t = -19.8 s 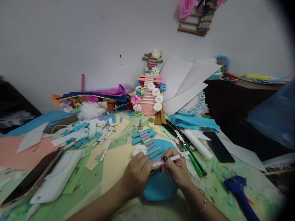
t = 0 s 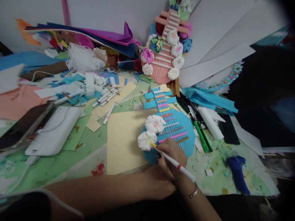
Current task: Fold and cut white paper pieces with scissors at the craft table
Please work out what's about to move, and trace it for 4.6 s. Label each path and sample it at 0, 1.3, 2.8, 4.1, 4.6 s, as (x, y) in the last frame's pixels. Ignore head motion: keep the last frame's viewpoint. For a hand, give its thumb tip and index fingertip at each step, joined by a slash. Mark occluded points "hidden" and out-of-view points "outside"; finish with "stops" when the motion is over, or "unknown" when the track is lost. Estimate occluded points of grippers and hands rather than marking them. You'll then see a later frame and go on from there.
white marker with yellow tip: (174, 163) (228, 192) (206, 187) (206, 183) (197, 174)
left hand: (172, 180)/(179, 179) (175, 169)/(181, 169) (178, 173)/(177, 179) (175, 171)/(173, 175) (173, 166)/(172, 172)
right hand: (161, 154)/(156, 151) (211, 184)/(207, 182) (188, 180)/(187, 176) (192, 177)/(188, 175) (196, 185)/(199, 192)

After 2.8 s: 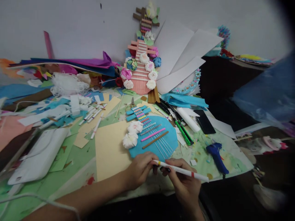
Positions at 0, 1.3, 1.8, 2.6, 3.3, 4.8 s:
white marker with yellow tip: (180, 170) (180, 167) (175, 162) (173, 149) (186, 159) (182, 158)
left hand: (156, 164)/(159, 171) (155, 163)/(156, 169) (155, 160)/(156, 167) (154, 150)/(158, 150) (166, 164)/(158, 164) (154, 148)/(157, 149)
right hand: (168, 168)/(166, 165) (170, 165)/(167, 164) (175, 172)/(178, 177) (174, 163)/(167, 144) (183, 152)/(173, 140) (175, 153)/(166, 152)

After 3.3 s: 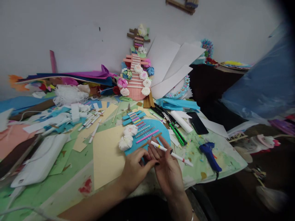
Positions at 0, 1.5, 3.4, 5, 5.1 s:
white marker with yellow tip: (171, 153) (169, 153) hidden (182, 132) (182, 133)
left hand: (157, 161)/(150, 162) (144, 145)/(146, 146) (146, 154)/(151, 156) (77, 181)/(73, 186) (70, 178)/(75, 178)
right hand: (169, 148)/(161, 137) (163, 149)/(155, 148) unknown

